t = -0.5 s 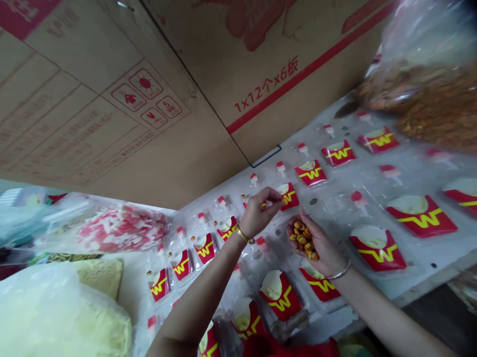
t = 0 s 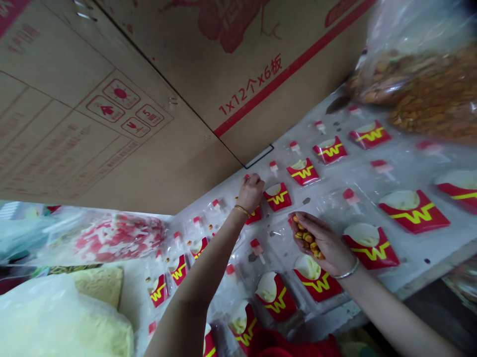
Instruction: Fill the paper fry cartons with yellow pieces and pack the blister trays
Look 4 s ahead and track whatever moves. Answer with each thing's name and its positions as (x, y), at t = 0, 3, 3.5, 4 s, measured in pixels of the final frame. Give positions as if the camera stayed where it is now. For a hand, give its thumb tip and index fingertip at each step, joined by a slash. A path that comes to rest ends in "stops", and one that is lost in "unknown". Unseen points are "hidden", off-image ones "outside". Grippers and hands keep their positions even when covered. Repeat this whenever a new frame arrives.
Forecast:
handful of small yellow-orange burger pieces: (307, 239) hidden (380, 339) (368, 289)

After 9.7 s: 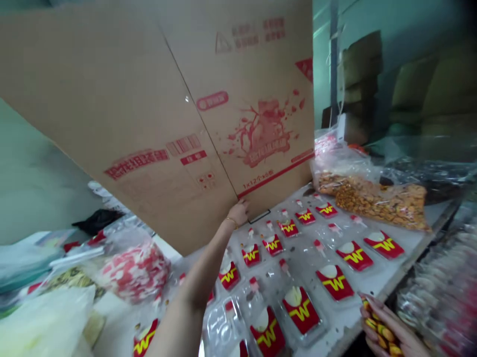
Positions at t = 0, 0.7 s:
left hand: (251, 213)/(252, 205) (313, 282)/(312, 281)

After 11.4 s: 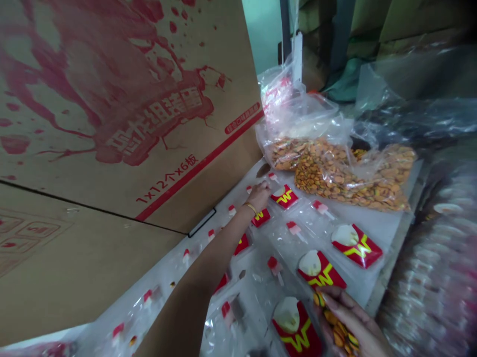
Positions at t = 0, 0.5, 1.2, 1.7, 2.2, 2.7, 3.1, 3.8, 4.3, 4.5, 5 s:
handful of small yellow-orange burger pieces: hidden (354, 355) outside outside outside outside outside outside outside outside outside
small yellow-orange burger piece: hidden (327, 302) (328, 256) (328, 236) stops
small yellow-orange burger piece: hidden hidden hidden (349, 321) (288, 268) (288, 264) (293, 265) (299, 267) stops
small yellow-orange burger piece: hidden hidden hidden hidden hidden hidden hidden outside outside (289, 347) (280, 323)
left hand: (265, 195)/(270, 196) (335, 322)/(340, 312) (328, 233)/(328, 235) (360, 334)/(362, 322) (294, 281)/(292, 273) (293, 268)/(301, 257) (297, 272)/(304, 264) outside (274, 329)/(277, 324) (273, 341)/(279, 324) outside

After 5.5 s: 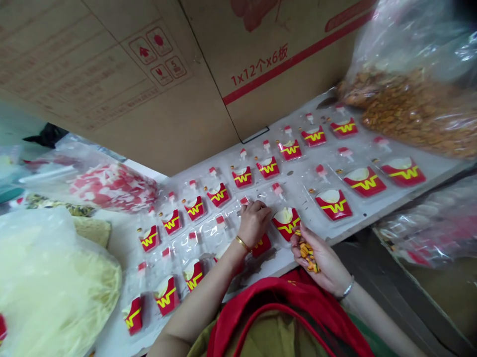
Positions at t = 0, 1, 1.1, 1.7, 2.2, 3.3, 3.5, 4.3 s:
handful of small yellow-orange burger pieces: (308, 255) (269, 267) (270, 265) (244, 284) (236, 286) (237, 278) (233, 283) (216, 293)
small yellow-orange burger piece: (287, 219) (272, 217) stops
small yellow-orange burger piece: hidden hidden hidden hidden (221, 275) (212, 257) stops
left hand: (271, 214)/(273, 213) (237, 232)/(238, 233) (241, 235)/(240, 236) (230, 277)/(232, 273) (220, 280)/(223, 275) (210, 266)/(216, 253) (215, 285)/(219, 278) (193, 314)/(201, 303)
right hand: (302, 227)/(298, 236) (262, 250)/(260, 247) (260, 250)/(259, 245) (233, 271)/(231, 264) (222, 270)/(222, 260) (225, 269)/(223, 258) (219, 277)/(217, 263) (205, 280)/(209, 281)

